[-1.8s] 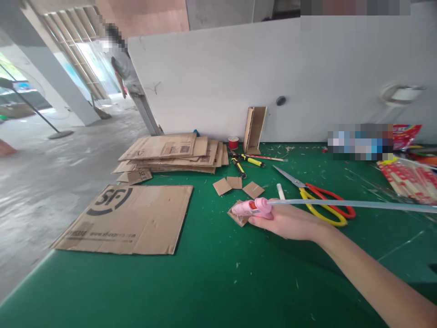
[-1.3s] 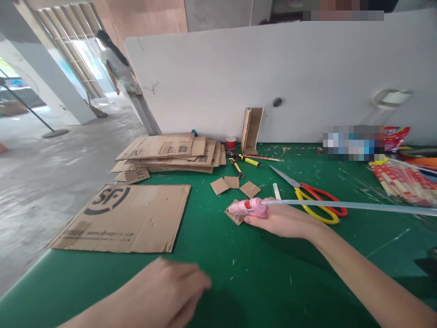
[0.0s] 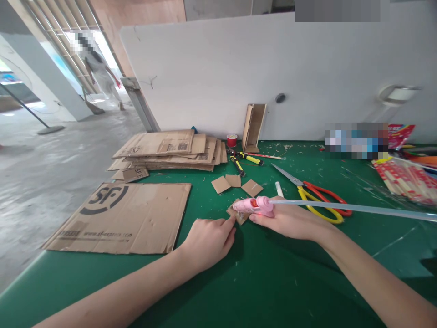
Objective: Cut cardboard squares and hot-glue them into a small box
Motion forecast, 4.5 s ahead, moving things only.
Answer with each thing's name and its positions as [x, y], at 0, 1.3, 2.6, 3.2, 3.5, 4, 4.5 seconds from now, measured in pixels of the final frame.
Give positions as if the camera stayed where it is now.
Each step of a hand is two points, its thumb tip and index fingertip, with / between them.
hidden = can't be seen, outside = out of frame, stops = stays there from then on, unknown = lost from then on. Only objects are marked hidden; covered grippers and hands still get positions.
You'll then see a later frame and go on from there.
pink hot glue gun: [255, 207] [260, 201] [262, 201] [257, 205] [257, 207] [254, 210] [252, 212]
right hand: [252, 215]/[237, 208] [257, 210]/[242, 202] [259, 210]/[246, 201] [253, 214]/[245, 212] [252, 215]/[246, 215] [250, 220]/[235, 207] [247, 222]/[233, 208]

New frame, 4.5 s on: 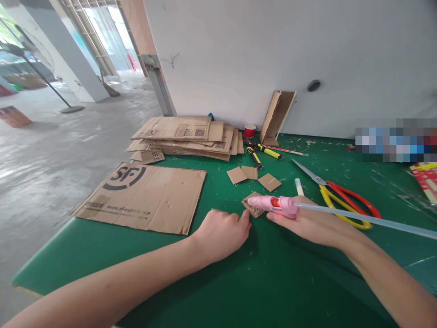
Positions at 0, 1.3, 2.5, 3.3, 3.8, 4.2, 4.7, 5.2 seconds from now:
pink hot glue gun: [274, 205] [272, 207] [297, 201] [310, 188] [362, 153] [356, 153] [343, 152] [346, 157]
small cardboard square: [254, 206] [255, 207] [264, 207] stops
left hand: [247, 225]/[244, 218] [247, 224]/[244, 218] [321, 229]/[343, 256] [355, 311]/[339, 291] [268, 265]/[260, 262] [248, 245]/[246, 242] stops
right hand: [268, 214]/[253, 199] [269, 216]/[253, 204] [285, 205]/[279, 200] [287, 195]/[293, 199] [333, 165]/[351, 182] [332, 162]/[338, 174] [324, 161]/[330, 173] [332, 175]/[351, 184]

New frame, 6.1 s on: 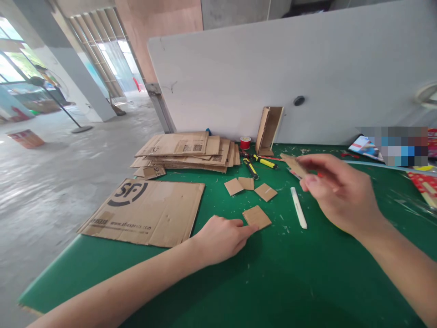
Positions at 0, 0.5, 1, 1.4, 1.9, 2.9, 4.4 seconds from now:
small cardboard square: [294, 167] [267, 185] [249, 201] stops
left hand: [246, 236]/[258, 228] [237, 194]/[240, 180] [240, 205]/[241, 210] [244, 210]/[242, 215] [243, 211]/[241, 216] [243, 211]/[241, 216] [241, 208]/[239, 212]
right hand: [304, 173]/[296, 167] [267, 186]/[266, 188] [256, 198]/[255, 207] [257, 201]/[256, 209] [256, 201]/[256, 210] [255, 202]/[255, 211] [257, 199]/[256, 205]

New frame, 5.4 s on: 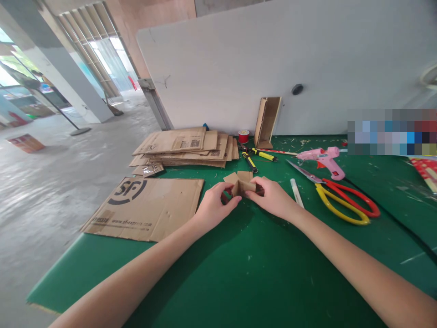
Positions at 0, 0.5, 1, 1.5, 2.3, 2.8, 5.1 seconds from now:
left hand: [239, 198]/[235, 189] [242, 204]/[238, 195] [240, 203]/[239, 197] [240, 202]/[240, 200] [239, 202]/[240, 199] [239, 203]/[241, 199] [233, 190]/[228, 197]

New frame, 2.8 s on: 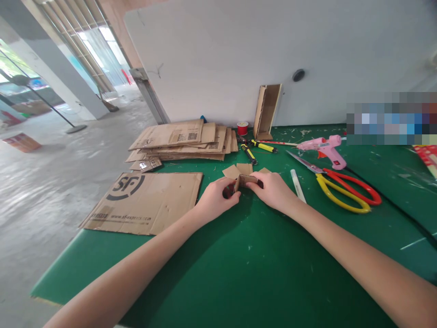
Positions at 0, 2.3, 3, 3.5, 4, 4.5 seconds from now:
pink hot glue gun: [324, 148] hidden [276, 210] [267, 214] [262, 212] [264, 211]
left hand: [238, 194]/[240, 191] [232, 182]/[227, 189] [232, 186]/[230, 185] [235, 197]/[229, 198] [233, 200]/[228, 204] [233, 202]/[227, 208]

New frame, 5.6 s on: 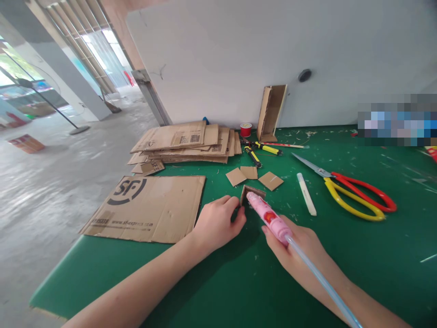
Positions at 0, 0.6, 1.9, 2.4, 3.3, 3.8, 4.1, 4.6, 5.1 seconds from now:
pink hot glue gun: [269, 218] [269, 215] [258, 164] stops
small cardboard square: [255, 193] [254, 191] [242, 153] stops
small cardboard square: [243, 196] [241, 194] [232, 158] [232, 157] [231, 155] [231, 152] [232, 156] [235, 160] [232, 156]
left hand: [239, 209]/[234, 217] [238, 206]/[233, 214] [231, 165]/[224, 172] [233, 164]/[226, 172] [230, 160]/[225, 168] [228, 159]/[224, 166] [231, 162]/[225, 170] [234, 166]/[227, 174] [231, 163]/[225, 171]
right hand: [266, 229]/[273, 238] [265, 225]/[268, 232] [257, 171]/[245, 161] [255, 171]/[249, 169] [255, 172]/[245, 165] [255, 172]/[243, 161] [255, 173]/[243, 161] [255, 173]/[252, 173] [255, 174]/[248, 171]

